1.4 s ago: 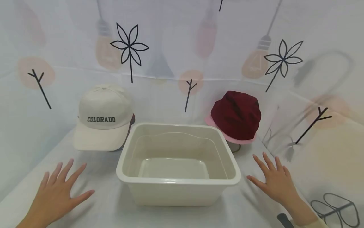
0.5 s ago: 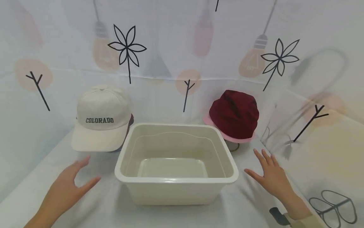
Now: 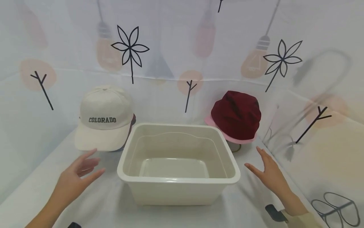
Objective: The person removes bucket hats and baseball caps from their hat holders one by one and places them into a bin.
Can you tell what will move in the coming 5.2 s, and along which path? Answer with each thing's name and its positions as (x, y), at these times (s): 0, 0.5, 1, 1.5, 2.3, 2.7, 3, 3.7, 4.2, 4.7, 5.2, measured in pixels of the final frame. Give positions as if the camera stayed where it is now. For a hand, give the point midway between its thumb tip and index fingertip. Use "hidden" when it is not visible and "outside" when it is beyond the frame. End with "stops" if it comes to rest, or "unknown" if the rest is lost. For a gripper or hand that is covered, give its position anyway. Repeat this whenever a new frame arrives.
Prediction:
dark red cap: (237, 115) (237, 115) (237, 115) (237, 115) (237, 115) (237, 115) (237, 115) (237, 115) (236, 115) (239, 111) (242, 107)
left hand: (105, 159) (111, 155) (121, 153) (124, 153) (128, 154) stops
right hand: (258, 156) (259, 152) (258, 148) (259, 143) (263, 130) (264, 123) (263, 118) (256, 116) (259, 115) (265, 109) (268, 100)

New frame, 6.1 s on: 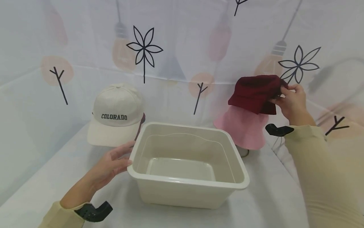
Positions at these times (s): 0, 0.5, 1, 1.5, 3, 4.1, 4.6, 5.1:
dark red cap: (257, 94) (254, 89) (245, 93) (236, 101) (201, 130) (181, 150) (177, 150) (168, 158)
right hand: (289, 87) (291, 84) (286, 86) (279, 91) (238, 115) (209, 130) (193, 137) (178, 150)

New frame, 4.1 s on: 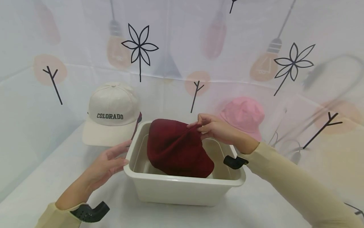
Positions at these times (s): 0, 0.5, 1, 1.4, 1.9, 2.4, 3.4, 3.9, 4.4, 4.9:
dark red cap: (177, 149) (174, 149) (165, 157) (162, 158) stops
right hand: (206, 129) (190, 136) (175, 149) (173, 157) (175, 145) (185, 143) (226, 147) (243, 145) (255, 143) (259, 143)

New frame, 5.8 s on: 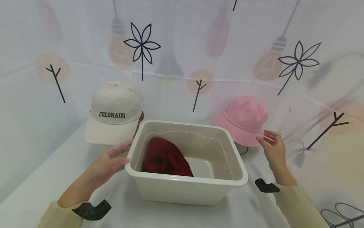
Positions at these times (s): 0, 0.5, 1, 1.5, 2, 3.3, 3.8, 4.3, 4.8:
pink bucket hat: (243, 120) (243, 120) (243, 120) (243, 120) (242, 120) (246, 119) (249, 112) (254, 100) (257, 92)
right hand: (268, 133) (269, 123) (268, 116) (260, 111) (263, 114) (272, 107) (275, 97) (283, 84) (290, 75)

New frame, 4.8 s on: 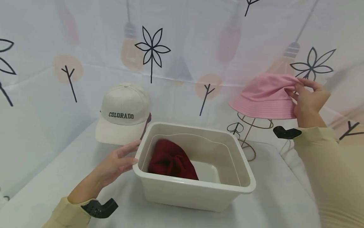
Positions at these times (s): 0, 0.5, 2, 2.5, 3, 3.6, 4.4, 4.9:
pink bucket hat: (267, 97) (271, 93) (233, 130) (215, 145) (197, 145) (182, 147) (176, 154) (177, 162)
right hand: (303, 80) (311, 73) (280, 103) (252, 116) (221, 118) (199, 134) (183, 154) (182, 169)

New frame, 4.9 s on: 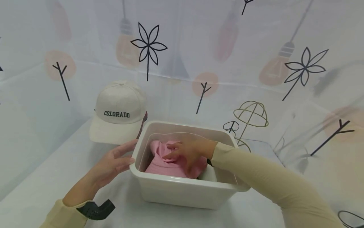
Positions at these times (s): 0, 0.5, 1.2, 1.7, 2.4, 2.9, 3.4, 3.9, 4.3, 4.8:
pink bucket hat: (174, 161) (179, 163) (185, 161) stops
left hand: (141, 150) (141, 149) (141, 150) (142, 150) (142, 150) (142, 150) (142, 150) (142, 150) (136, 150) (115, 134)
right hand: (179, 168) (185, 172) (188, 152) (203, 143) (228, 152) (239, 156) (242, 151) stops

